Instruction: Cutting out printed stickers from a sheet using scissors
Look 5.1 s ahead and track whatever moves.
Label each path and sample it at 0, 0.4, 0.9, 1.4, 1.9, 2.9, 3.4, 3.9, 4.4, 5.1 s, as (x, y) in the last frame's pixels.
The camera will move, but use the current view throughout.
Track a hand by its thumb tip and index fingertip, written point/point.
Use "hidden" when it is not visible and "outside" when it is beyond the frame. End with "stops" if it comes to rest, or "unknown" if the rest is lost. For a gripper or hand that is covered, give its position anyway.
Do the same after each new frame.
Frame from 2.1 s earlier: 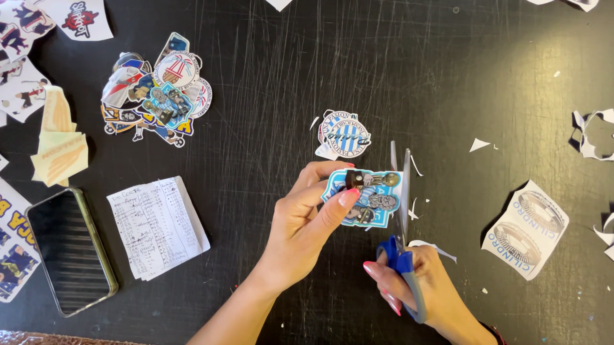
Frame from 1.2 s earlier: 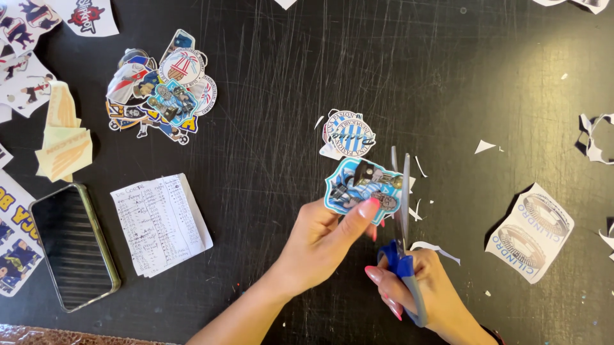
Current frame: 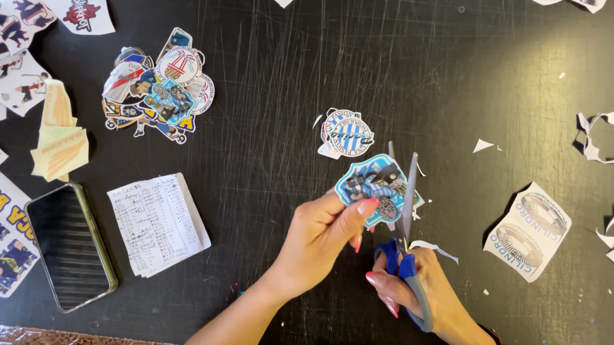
blue-handled scissors: (403, 245) (400, 247) (401, 246) (406, 247) (415, 243) (417, 245) (420, 244) (426, 246) (429, 243) (423, 243)
light blue football players sticker: (374, 190) (374, 190) (375, 190) (372, 192) (388, 220) (392, 225) (403, 224) (415, 236) (422, 238) (403, 229)
left hand: (368, 207)/(368, 228) (362, 203)/(357, 227) (363, 206)/(361, 228) (370, 208)/(364, 235) (398, 237)/(399, 272) (405, 241)/(415, 255) (384, 214)/(373, 244) (392, 227)/(375, 260) (396, 231)/(383, 261) (380, 214)/(347, 244)
right hand: (367, 273)/(383, 296) (366, 275)/(387, 301) (367, 274)/(390, 300) (394, 297)/(394, 305) (378, 275)/(383, 284) (377, 271)/(390, 288) (386, 274)/(374, 267) (385, 269)/(380, 270) (384, 259)/(383, 272) (380, 263)/(399, 291)

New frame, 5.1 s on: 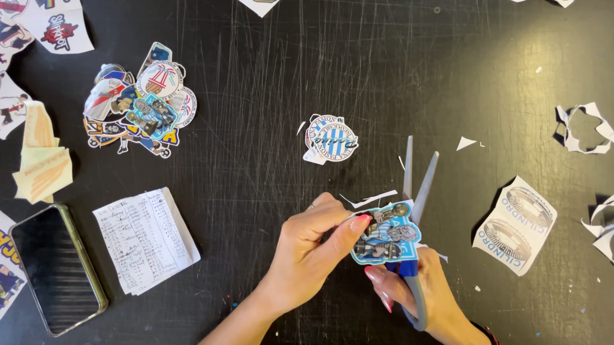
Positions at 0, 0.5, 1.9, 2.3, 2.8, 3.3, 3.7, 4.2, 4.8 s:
blue-handled scissors: (409, 244) (401, 245) (384, 254) (380, 252) (407, 219) (450, 218) (477, 211) (474, 208) (465, 202)
light blue football players sticker: (385, 233) (368, 230) (330, 224) (324, 220) (331, 189) (379, 217) (323, 159) (159, 100) (270, 203)
left hand: (361, 220)/(331, 251) (345, 214)/(350, 228) (322, 200)/(318, 213) (320, 196)/(323, 203) (308, 182)/(317, 161) (358, 210)/(354, 212) (314, 179)/(315, 177) (160, 109)/(138, 119) (287, 225)/(263, 167)
right hand: (367, 267)/(388, 294) (362, 270)/(383, 303) (354, 282)/(380, 309) (354, 279)/(386, 307) (375, 260)/(397, 292) (387, 236)/(399, 266) (407, 220)/(405, 229) (407, 222)/(403, 233) (404, 219)/(397, 229)

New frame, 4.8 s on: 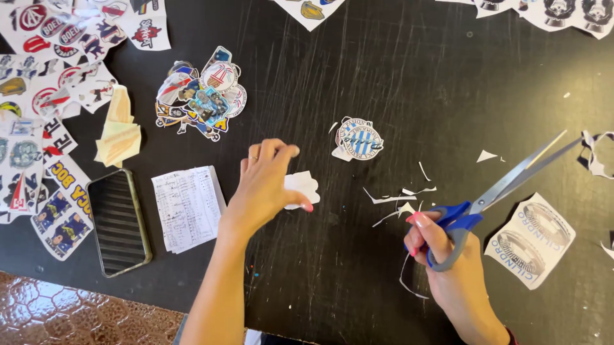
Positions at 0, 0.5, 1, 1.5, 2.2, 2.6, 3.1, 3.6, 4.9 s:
blue-handled scissors: (479, 205) (472, 206) (448, 210) (405, 228) outside outside (577, 259) (502, 194) (480, 199)
light blue football players sticker: (300, 190) (259, 123) (217, 98) (223, 94) (227, 98) (227, 98) (227, 98) (227, 98) hidden
round blue-and-white striped stickers: (359, 140) (359, 140) (359, 140) (359, 140) (359, 140) (359, 140) (359, 140) (365, 143) (213, 100)
bunch of white paper trimmings: (403, 204) (403, 204) (403, 204) (403, 204) (403, 204) (450, 180) outside (582, 135) (582, 135)
left hand: (312, 211)/(298, 158) (245, 123)/(251, 124) (261, 112)/(223, 97) (264, 116)/(227, 98) (318, 151)/(290, 108) (472, 251)/(482, 201) (569, 157)/(604, 157) (379, 163)/(360, 116) (202, 96)/(179, 78)
right hand: (420, 215)/(413, 225) (416, 216)/(414, 225) (399, 222)/(394, 234) (375, 233)/(373, 241) outside (595, 279)/(582, 259) (510, 256)/(507, 225) (434, 196)/(431, 174) (413, 205)/(412, 192)

